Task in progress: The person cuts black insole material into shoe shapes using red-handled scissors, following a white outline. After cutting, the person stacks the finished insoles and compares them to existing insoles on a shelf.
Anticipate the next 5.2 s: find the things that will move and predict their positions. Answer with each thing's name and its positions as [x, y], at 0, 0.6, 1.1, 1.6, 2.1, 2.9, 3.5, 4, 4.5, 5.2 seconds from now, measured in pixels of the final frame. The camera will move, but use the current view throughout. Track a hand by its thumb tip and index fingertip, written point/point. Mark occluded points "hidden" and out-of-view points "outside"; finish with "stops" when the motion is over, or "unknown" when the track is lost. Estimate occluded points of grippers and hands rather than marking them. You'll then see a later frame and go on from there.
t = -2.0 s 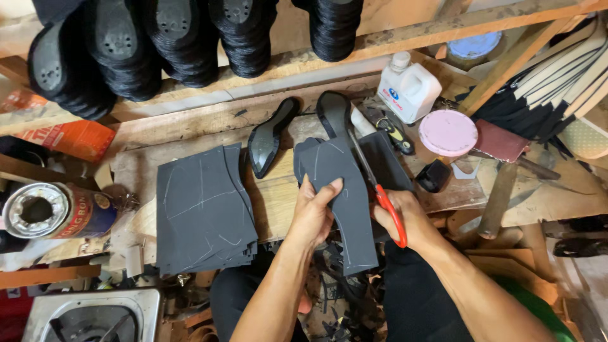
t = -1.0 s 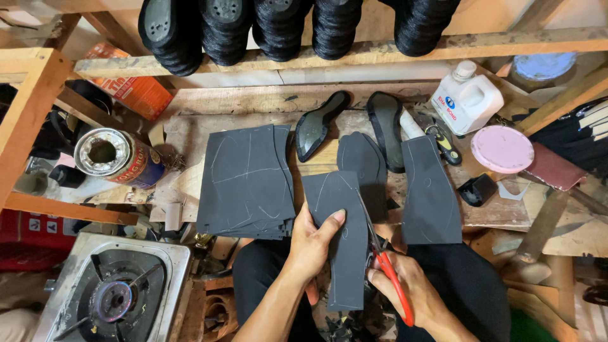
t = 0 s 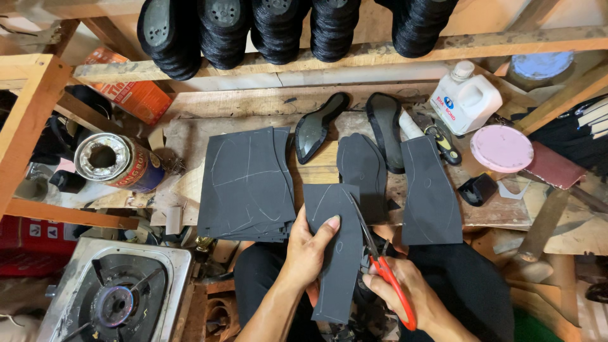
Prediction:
red-handled scissors: [375, 257] [376, 252] [381, 249] [379, 248] [385, 255] [385, 251] [405, 266] [388, 247] [374, 247] [384, 260]
black insole piece with white outline: [338, 247] [340, 252] [341, 254] [341, 261] [334, 262] [336, 268] [322, 275] [311, 209] [303, 210] [302, 207]
left hand: [334, 219]/[332, 199] [339, 224]/[339, 206] [340, 217]/[345, 200] [342, 219]/[346, 206] [343, 221]/[346, 213] [347, 225]/[353, 215] [344, 243]/[350, 236] [360, 235]/[358, 210] [342, 212]/[335, 198] [340, 222]/[337, 210]
right hand: [365, 277]/[375, 288] [366, 271]/[376, 277] [372, 269]/[382, 278] [372, 266]/[377, 273] [387, 282]/[388, 287] [377, 272]/[377, 271] [410, 291]/[418, 285] [376, 266]/[385, 276] [362, 260]/[362, 268] [376, 280]/[384, 282]

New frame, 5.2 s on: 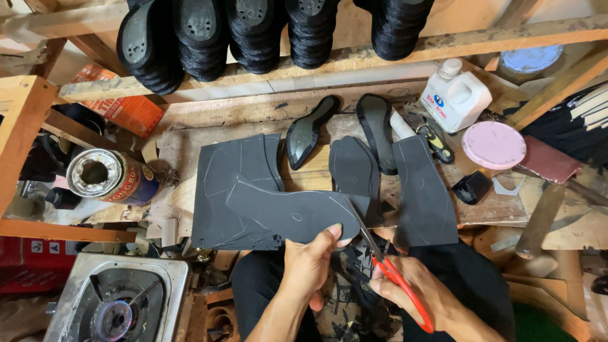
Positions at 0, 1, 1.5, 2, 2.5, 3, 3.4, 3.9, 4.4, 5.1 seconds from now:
red-handled scissors: [382, 263] [390, 267] [390, 269] [380, 261] [390, 267] [388, 268] [391, 268] [389, 268] [393, 275] [412, 305]
black insole piece with white outline: [296, 214] [304, 217] [308, 211] [321, 213] [324, 216] [326, 218] [333, 224] [345, 240] [346, 247] [361, 262]
left hand: [335, 227]/[332, 215] [342, 240]/[343, 227] [333, 229]/[325, 214] [347, 239]/[338, 222] [345, 243]/[341, 222] [335, 232]/[325, 201] [341, 241]/[332, 208] [341, 240]/[335, 204] [336, 234]/[332, 201] [350, 244]/[346, 217]
right hand: [374, 283]/[382, 285] [384, 287]/[400, 293] [382, 288]/[409, 298] [372, 279]/[379, 280] [384, 287]/[404, 295] [383, 289]/[398, 296] [385, 289]/[403, 295] [385, 290]/[390, 290] [388, 294]/[404, 295] [381, 297]/[383, 298]

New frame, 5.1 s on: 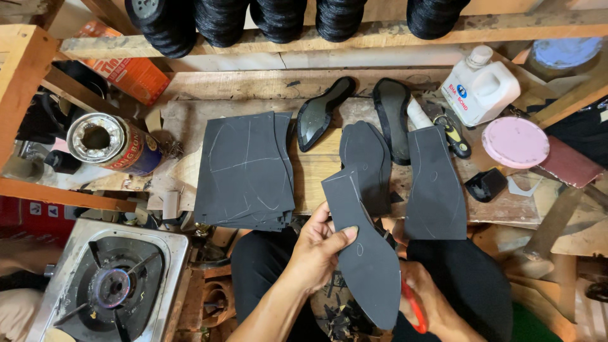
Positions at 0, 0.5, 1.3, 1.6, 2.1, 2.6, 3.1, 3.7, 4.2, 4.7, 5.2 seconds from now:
red-handled scissors: [409, 296] hidden hidden [374, 265] [377, 270] [379, 276] [394, 265] [437, 268] [460, 197] [471, 220] [411, 226]
black insole piece with white outline: [363, 250] [366, 264] [366, 273] [340, 272] [311, 276] [312, 275] [326, 243] [367, 161] stops
black insole piece with white outline: [436, 184] [436, 184] [436, 184] [436, 184] [436, 184] [436, 184] [436, 184] [436, 184] [435, 187] [443, 258] [323, 159]
left hand: [354, 231]/[352, 205] [348, 220]/[342, 186] [351, 229]/[341, 191] [336, 226]/[343, 216] [339, 241]/[343, 242] [338, 245]/[343, 246] [325, 213]/[317, 219] [347, 225]/[337, 198] [406, 231]/[392, 201] [369, 239]/[386, 206] [330, 194]/[327, 175]
right hand: [379, 286]/[380, 286] [375, 267]/[366, 270] [372, 268]/[360, 273] [372, 285]/[373, 288] [374, 296]/[379, 288] [375, 294]/[392, 301] [386, 284]/[400, 294] [417, 280]/[423, 282] [448, 214]/[468, 215] [449, 242]/[449, 220] [402, 251]/[403, 252]

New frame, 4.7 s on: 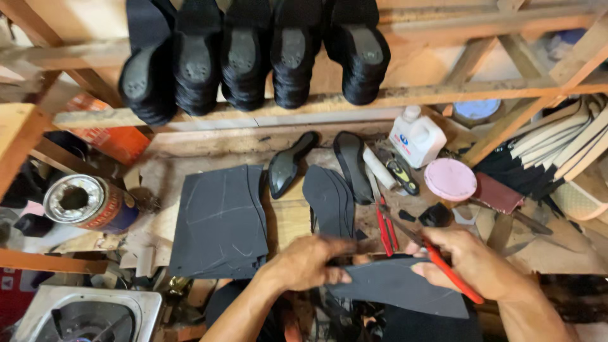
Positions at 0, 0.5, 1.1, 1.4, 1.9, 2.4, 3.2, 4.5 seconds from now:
red-handled scissors: [429, 250] [382, 262] [357, 287] [357, 285] [360, 288] [364, 290] [366, 293] [377, 299]
black insole piece with white outline: [404, 285] [292, 204] [294, 204] [297, 208] [299, 209] [298, 209] [306, 217] [319, 229]
left hand: [342, 277]/[355, 244] [303, 237]/[300, 220] [314, 250]/[304, 217] [316, 250]/[306, 219] [319, 253]/[311, 223] [319, 254]/[309, 224] [325, 257]/[313, 221] [335, 261]/[327, 233]
right hand: [413, 273]/[412, 252] [376, 288]/[378, 289] [352, 314]/[356, 299] [356, 314]/[357, 297] [356, 315]/[358, 302] [360, 315]/[370, 317] [360, 316]/[369, 317] [362, 310]/[369, 312]

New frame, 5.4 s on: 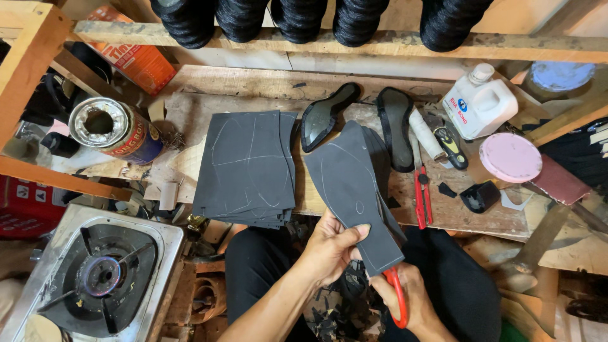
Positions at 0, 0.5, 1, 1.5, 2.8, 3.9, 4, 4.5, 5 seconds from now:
red-handled scissors: [393, 280] [398, 292] [392, 301] [380, 261] [378, 245] [380, 243] [381, 245] [379, 243] [378, 238]
black insole piece with white outline: [353, 199] [351, 205] [349, 209] [344, 214] [340, 225] [341, 244] [342, 245] [339, 249] [336, 250]
left hand: [364, 228]/[359, 206] [355, 220]/[352, 207] [354, 224]/[351, 209] [347, 215]/[343, 195] [339, 209]/[335, 182] [344, 213]/[344, 188] [345, 214]/[344, 188] [344, 221]/[346, 193] [345, 225]/[350, 198]
right hand: [372, 275]/[379, 282] [375, 275]/[380, 281] [365, 274]/[370, 276] [361, 258]/[358, 259] [367, 261]/[373, 270] [368, 262]/[376, 270] [370, 264]/[378, 274] [366, 261]/[369, 260] [369, 257]/[366, 251]

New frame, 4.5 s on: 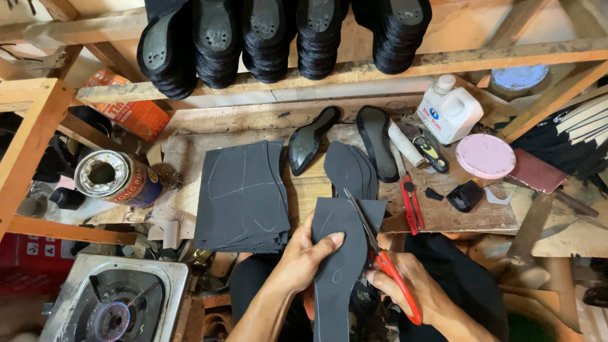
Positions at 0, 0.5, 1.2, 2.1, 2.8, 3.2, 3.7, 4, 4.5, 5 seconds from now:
red-handled scissors: [378, 254] [377, 249] [378, 249] [411, 254] [377, 249] [388, 261] [392, 270] [393, 273] [384, 263] [386, 263]
black insole piece with white outline: [339, 265] [336, 266] [330, 271] [303, 245] [303, 204] [311, 200] [317, 197] [316, 196] [321, 199] [326, 195]
left hand: [340, 236]/[339, 209] [342, 240]/[344, 213] [340, 247]/[346, 220] [319, 222]/[342, 219] [344, 219]/[339, 208] [347, 223]/[337, 205] [348, 227]/[349, 212] [347, 229]/[347, 215] [351, 238]/[354, 224] [342, 222]/[333, 193]
right hand: [367, 273]/[372, 272] [370, 269]/[367, 264] [375, 272]/[377, 269] [412, 285]/[419, 289] [365, 269]/[368, 275] [377, 282]/[382, 289] [386, 291]/[394, 298] [384, 293]/[399, 302] [376, 283]/[383, 289] [380, 284]/[388, 291]

